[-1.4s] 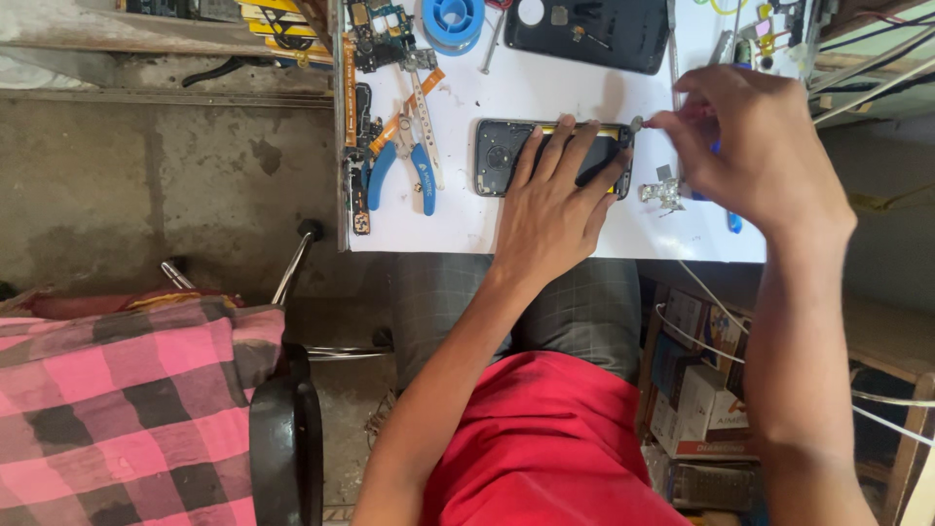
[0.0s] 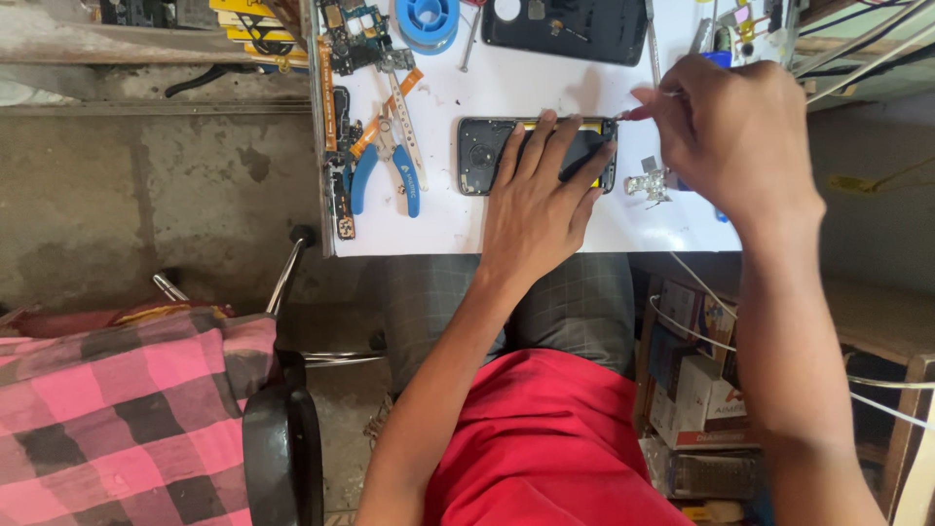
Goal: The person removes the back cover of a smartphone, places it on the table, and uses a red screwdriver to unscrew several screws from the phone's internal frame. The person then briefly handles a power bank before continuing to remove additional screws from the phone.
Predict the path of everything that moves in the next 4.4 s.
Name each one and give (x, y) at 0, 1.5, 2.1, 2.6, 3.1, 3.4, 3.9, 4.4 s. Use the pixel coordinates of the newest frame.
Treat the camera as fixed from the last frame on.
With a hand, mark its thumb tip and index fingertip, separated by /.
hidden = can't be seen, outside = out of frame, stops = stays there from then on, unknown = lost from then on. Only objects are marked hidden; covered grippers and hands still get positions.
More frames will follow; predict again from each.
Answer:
red screwdriver: (652, 110) (672, 93) (729, 28) (689, 3) (675, 1) (695, 16) (690, 109) (684, 118)
right hand: (652, 106)/(660, 84) (644, 91)/(669, 63) (728, 23)/(768, 1) outside outside outside (661, 107)/(725, 78) (659, 112)/(711, 98)

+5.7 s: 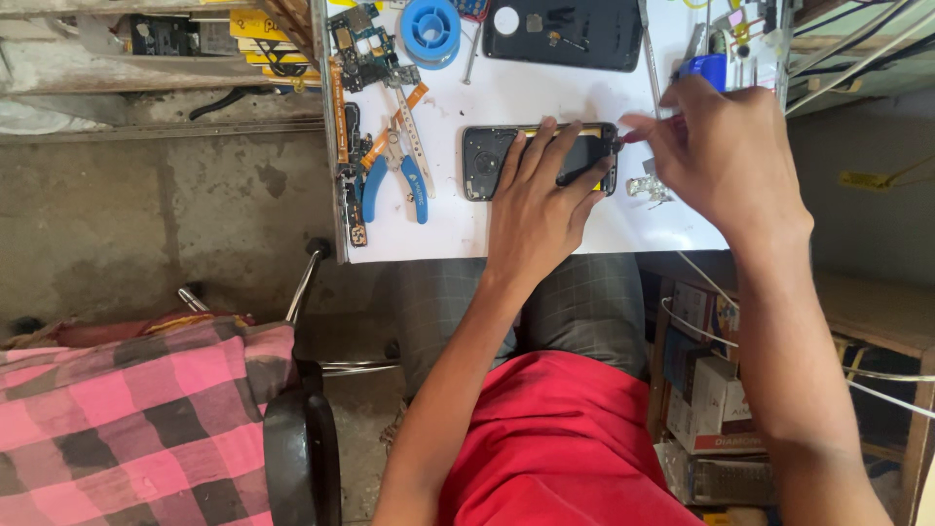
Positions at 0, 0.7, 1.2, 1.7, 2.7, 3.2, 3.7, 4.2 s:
red screwdriver: (671, 127) (664, 128) (660, 128) (677, 109) (665, 7) (689, 4) (711, 97) (691, 119)
right hand: (637, 124)/(659, 102) (636, 135)/(650, 82) (640, 133)/(648, 92) (656, 113)/(693, 68) outside outside (689, 92)/(755, 63) (668, 111)/(717, 93)

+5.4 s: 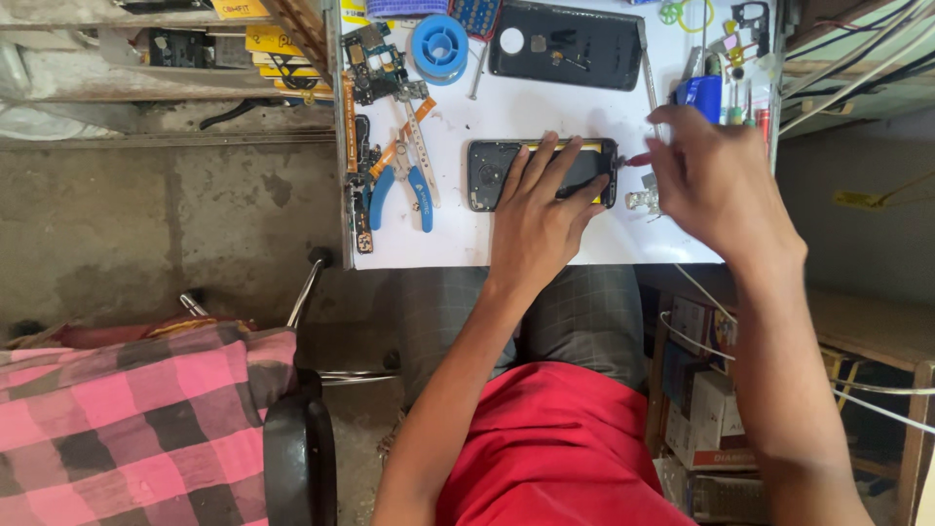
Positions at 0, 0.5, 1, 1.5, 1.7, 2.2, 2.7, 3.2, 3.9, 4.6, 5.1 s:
red screwdriver: (646, 158) (644, 158) (662, 156) (666, 155) (665, 152) (690, 133) (695, 118) (689, 114) stops
right hand: (649, 143)/(658, 119) (645, 148)/(664, 127) (656, 162)/(674, 122) (646, 166)/(674, 118) (649, 147)/(671, 115) (675, 136)/(722, 94) (680, 124)/(728, 82) (672, 118)/(719, 79) stops

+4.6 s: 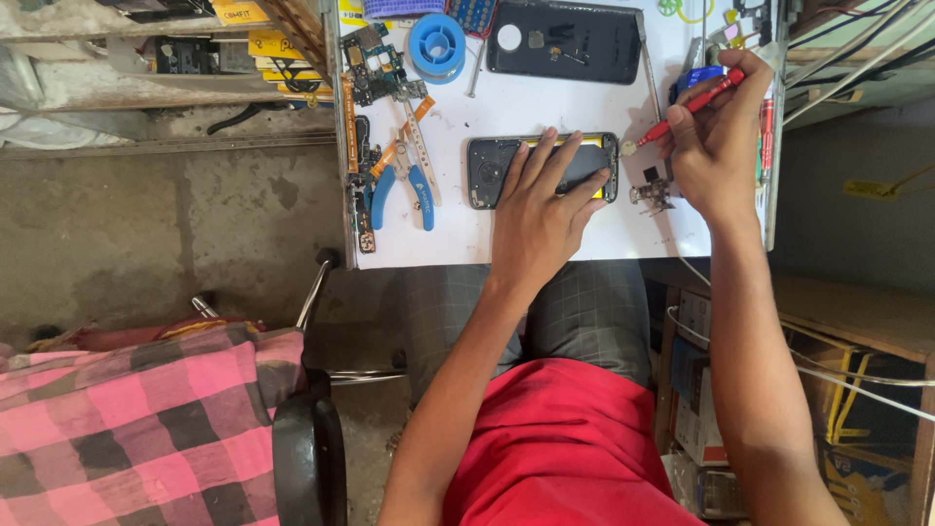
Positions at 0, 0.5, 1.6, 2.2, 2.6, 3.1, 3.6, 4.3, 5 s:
red screwdriver: (691, 105) (691, 104) (690, 104) (703, 23) (698, 11) (704, 15) (692, 130) (660, 180) (647, 163)
right hand: (673, 111)/(719, 69) (671, 110)/(719, 70) (674, 110)/(721, 68) (719, 6)/(712, 16) outside outside (673, 129)/(740, 95) (636, 169)/(663, 175) (646, 150)/(655, 125)

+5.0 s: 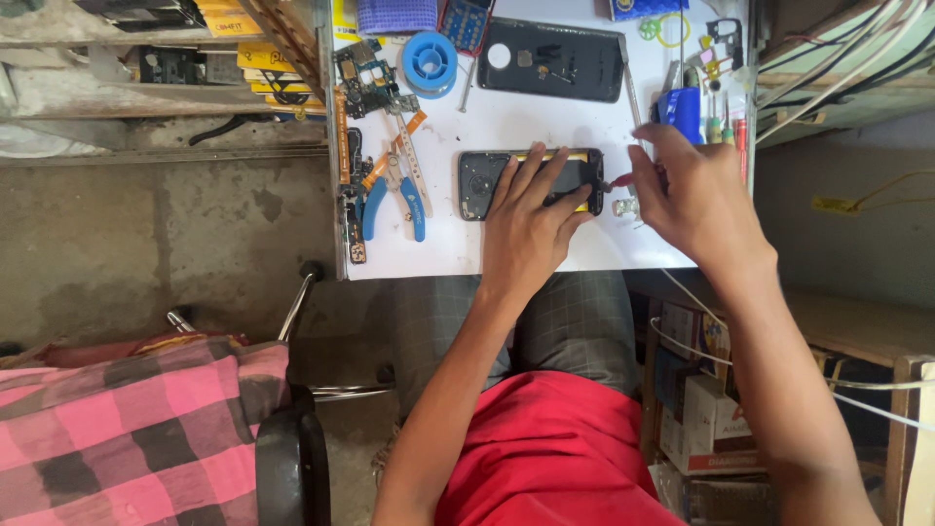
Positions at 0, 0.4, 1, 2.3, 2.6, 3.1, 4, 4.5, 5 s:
red screwdriver: (631, 178) (634, 179) (645, 179) (649, 182) (640, 187) (646, 185) (656, 187) (712, 153) (705, 72)
left hand: (588, 216)/(589, 190) (587, 218)/(589, 191) (588, 217)/(588, 192) (588, 218)/(590, 189) (584, 220)/(583, 191) (521, 223)/(478, 151) (483, 241)/(460, 157) stops
right hand: (630, 165)/(638, 142) (638, 170)/(646, 145) (633, 183)/(643, 149) (629, 187)/(644, 139) (637, 177)/(656, 160) (636, 184)/(643, 160) (641, 183)/(660, 155) (713, 146)/(758, 120) (715, 64)/(713, 64)

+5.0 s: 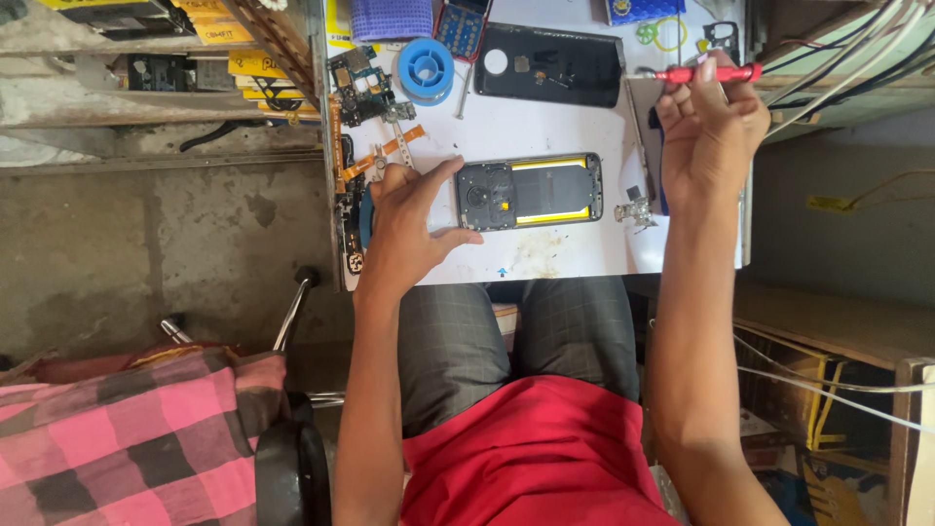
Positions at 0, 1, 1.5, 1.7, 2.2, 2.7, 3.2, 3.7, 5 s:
red screwdriver: (701, 75) (687, 36) (678, 177) (666, 175) (645, 186) (632, 198) (625, 188) (632, 183) (633, 186)
right hand: (712, 67)/(710, 66) (699, 36)/(693, 20) (657, 167)/(713, 150) (647, 171)/(694, 160) (616, 182)/(648, 171) (615, 196)/(634, 197) (613, 180)/(624, 162) (621, 187)/(636, 150) (627, 194)/(627, 152)

